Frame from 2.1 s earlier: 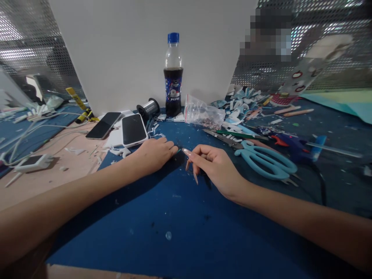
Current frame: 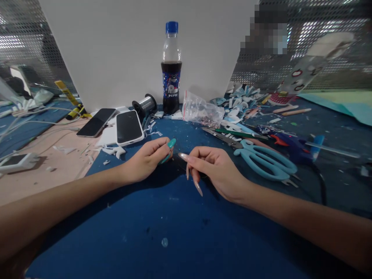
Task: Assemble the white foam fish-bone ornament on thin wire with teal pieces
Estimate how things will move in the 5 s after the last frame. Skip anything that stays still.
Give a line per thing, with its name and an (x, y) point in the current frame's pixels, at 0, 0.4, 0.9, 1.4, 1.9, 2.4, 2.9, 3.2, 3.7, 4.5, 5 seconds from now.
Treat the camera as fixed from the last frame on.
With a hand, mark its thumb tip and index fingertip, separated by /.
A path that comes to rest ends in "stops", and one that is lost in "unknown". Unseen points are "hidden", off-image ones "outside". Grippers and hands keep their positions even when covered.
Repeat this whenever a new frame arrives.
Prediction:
left hand: (171, 144)/(166, 157) (174, 145)/(168, 157) (175, 146)/(169, 157) (175, 148)/(170, 158) (176, 149)/(171, 159) (177, 147)/(171, 158) (177, 152)/(173, 160) (175, 151)/(171, 158) (170, 150)/(167, 157) (165, 147)/(164, 155) (166, 145)/(165, 152)
right hand: (183, 155)/(193, 170) (183, 154)/(194, 170) (183, 155)/(192, 169) (184, 154)/(194, 170) (186, 152)/(193, 168) (184, 151)/(189, 165) (183, 151)/(189, 165) (185, 148)/(187, 161) (183, 150)/(182, 162) (180, 151)/(179, 166) (182, 151)/(183, 167)

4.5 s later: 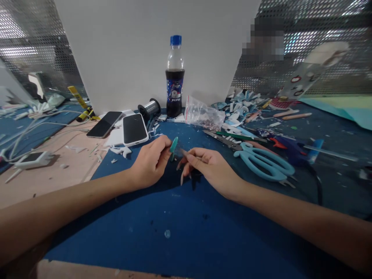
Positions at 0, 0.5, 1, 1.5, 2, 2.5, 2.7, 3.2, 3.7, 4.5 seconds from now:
thin wire with tiny beads: (177, 153) (176, 153) (182, 154) (176, 153) (173, 149) (174, 145) (175, 144) (177, 143) (182, 145) (187, 146)
left hand: (169, 147)/(168, 154) (170, 145)/(169, 152) (182, 156)/(176, 163) (167, 139)/(164, 149) (163, 136)/(161, 147) (156, 129)/(156, 143) (161, 131)/(160, 144) (162, 133)/(168, 137) (169, 143)/(166, 154) (176, 149)/(173, 159)
right hand: (183, 151)/(181, 164) (184, 151)/(185, 166) (184, 154)/(184, 167) (190, 144)/(183, 158) (188, 149)/(185, 143) (187, 150)/(184, 147) (187, 149)/(183, 148) (189, 144)/(190, 141) (201, 130)/(195, 133) (201, 131)/(205, 150)

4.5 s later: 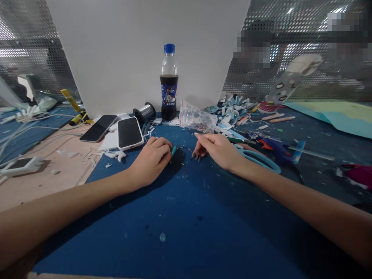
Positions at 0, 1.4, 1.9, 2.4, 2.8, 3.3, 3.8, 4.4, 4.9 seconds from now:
thin wire with tiny beads: (181, 149) (186, 148) (186, 146) (187, 148) (186, 152) (182, 155) (175, 158) stops
left hand: (171, 152)/(168, 161) (172, 155)/(170, 163) (174, 154)/(172, 161) (182, 150)/(186, 153) (180, 149)/(177, 159) (180, 154)/(172, 164) (153, 131)/(148, 143) (166, 148)/(159, 148) (158, 137)/(151, 147)
right hand: (194, 134)/(198, 153) (195, 134)/(195, 150) (209, 126)/(205, 140) (191, 144)/(187, 140) (189, 147)/(201, 165) (184, 153)/(189, 172) (183, 158)/(188, 176) (182, 155)/(187, 173) (181, 156)/(188, 173)

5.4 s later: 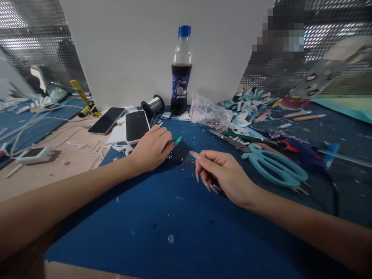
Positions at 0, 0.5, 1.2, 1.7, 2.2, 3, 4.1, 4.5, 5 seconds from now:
left hand: (175, 143)/(168, 148) (170, 146)/(165, 149) (174, 151)/(168, 153) (177, 153)/(171, 156) (179, 153)/(172, 157) (191, 153)/(186, 168) (189, 155)/(183, 168) (191, 157)/(188, 171) (174, 145)/(167, 158)
right hand: (194, 155)/(200, 174) (193, 157)/(201, 174) (193, 156)/(201, 174) (193, 156)/(201, 175) (195, 154)/(202, 173) (202, 168)/(203, 187) (193, 167)/(206, 186) (193, 165)/(206, 185) (198, 156)/(200, 172)

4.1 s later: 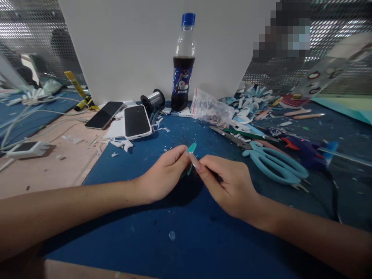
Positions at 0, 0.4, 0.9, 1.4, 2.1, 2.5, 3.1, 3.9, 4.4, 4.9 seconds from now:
thin wire with tiny beads: (191, 157) (191, 155) (188, 150) (190, 155) (191, 164) (186, 158) (190, 154) (196, 156) stops
left hand: (191, 151)/(185, 165) (194, 153)/(190, 167) (177, 140)/(169, 154) (173, 143)/(168, 156) (184, 163)/(176, 176) (178, 149)/(172, 161) (159, 152)/(157, 157) (191, 149)/(188, 163) (189, 149)/(185, 162) (190, 148)/(183, 160)
right hand: (196, 163)/(209, 183) (196, 161)/(209, 181) (201, 152)/(202, 168) (201, 155)/(201, 169) (191, 165)/(193, 171) (193, 162)/(200, 181) (196, 154)/(202, 174) (206, 156)/(211, 179) (205, 157)/(209, 178) (205, 158)/(208, 179)

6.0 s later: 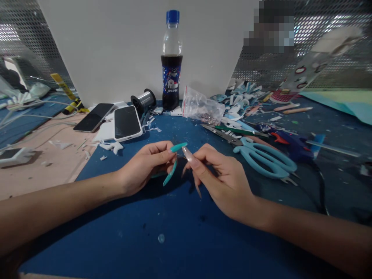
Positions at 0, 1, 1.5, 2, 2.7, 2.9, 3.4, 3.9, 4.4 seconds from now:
thin wire with tiny beads: (181, 156) (175, 148) (173, 152) (183, 153) (186, 155) (186, 156) (187, 156) (187, 155) (185, 151)
left hand: (178, 150)/(171, 161) (167, 142)/(161, 154) (159, 139)/(156, 152) (170, 155)/(163, 164) (158, 139)/(156, 143) (162, 141)/(158, 142) (161, 146)/(163, 150) (168, 136)/(164, 144) (175, 145)/(170, 158)
right hand: (189, 158)/(195, 178) (183, 154)/(188, 174) (184, 153)/(191, 174) (190, 152)/(182, 176) (190, 145)/(196, 163) (192, 143)/(198, 162) (194, 141)/(199, 161) (195, 141)/(199, 160) (196, 151)/(196, 173)

